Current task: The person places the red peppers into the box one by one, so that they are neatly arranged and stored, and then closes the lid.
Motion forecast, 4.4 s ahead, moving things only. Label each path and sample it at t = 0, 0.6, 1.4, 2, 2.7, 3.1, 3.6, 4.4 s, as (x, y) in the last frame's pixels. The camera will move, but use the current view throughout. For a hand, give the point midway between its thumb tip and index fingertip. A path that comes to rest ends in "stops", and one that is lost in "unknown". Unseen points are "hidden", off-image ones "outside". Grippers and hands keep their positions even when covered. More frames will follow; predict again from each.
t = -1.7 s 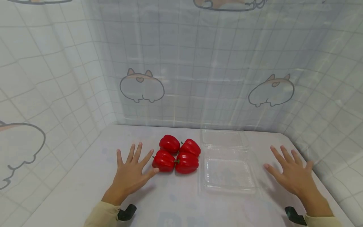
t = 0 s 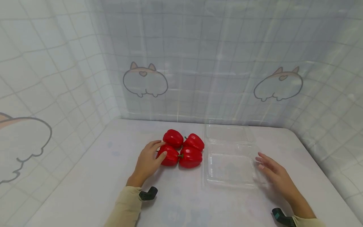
red bell pepper: (168, 155) (168, 155) (168, 155) (165, 149) (164, 147) (163, 146) (162, 145) (174, 134)
left hand: (160, 149) (159, 149) (160, 152) (154, 145) (154, 144) (153, 144) (152, 143) (164, 131)

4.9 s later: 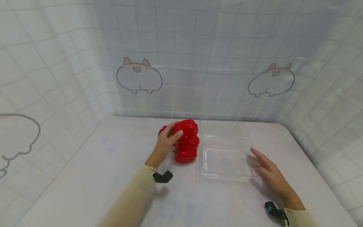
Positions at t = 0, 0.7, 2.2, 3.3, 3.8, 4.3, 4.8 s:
red bell pepper: (185, 130) (198, 132) (218, 138) (226, 141) (227, 144) (229, 147) (229, 150)
left hand: (176, 128) (189, 128) (210, 135) (218, 137) (221, 140) (223, 144) (224, 146)

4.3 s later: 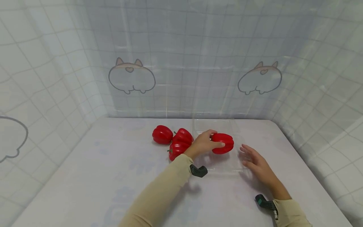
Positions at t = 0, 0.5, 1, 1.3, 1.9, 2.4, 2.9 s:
red bell pepper: (222, 143) (222, 146) (225, 146) (226, 146) stops
left hand: (216, 140) (216, 142) (220, 142) (220, 143) (222, 142) (222, 145) (221, 146)

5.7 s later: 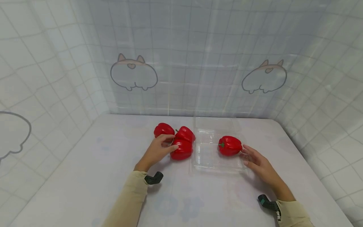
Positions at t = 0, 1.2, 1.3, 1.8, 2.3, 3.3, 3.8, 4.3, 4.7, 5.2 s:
red bell pepper: (181, 149) (175, 142) (175, 141) (176, 140) (182, 138) (185, 138) (192, 136) (194, 133) (198, 131) (203, 134)
left hand: (171, 143) (163, 137) (163, 136) (164, 133) (169, 134) (174, 134) (181, 131) (183, 127) (191, 128) (195, 130)

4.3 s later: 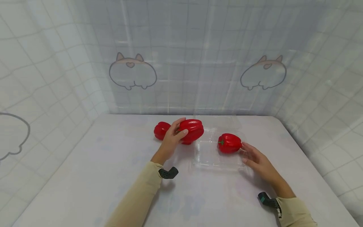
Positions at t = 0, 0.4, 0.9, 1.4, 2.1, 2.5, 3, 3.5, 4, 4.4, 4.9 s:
red bell pepper: (192, 130) (196, 128) (201, 131) (206, 136) (208, 136) (209, 138) (209, 140) stops
left hand: (183, 125) (190, 125) (194, 128) (203, 133) (204, 133) (205, 137) (206, 140) stops

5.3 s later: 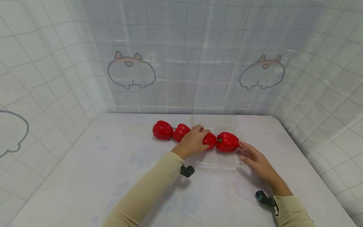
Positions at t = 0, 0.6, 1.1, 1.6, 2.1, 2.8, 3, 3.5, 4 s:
left hand: (204, 141) (201, 140) (183, 131) (173, 130) (159, 127) (152, 128) (152, 128) (152, 129) (151, 131)

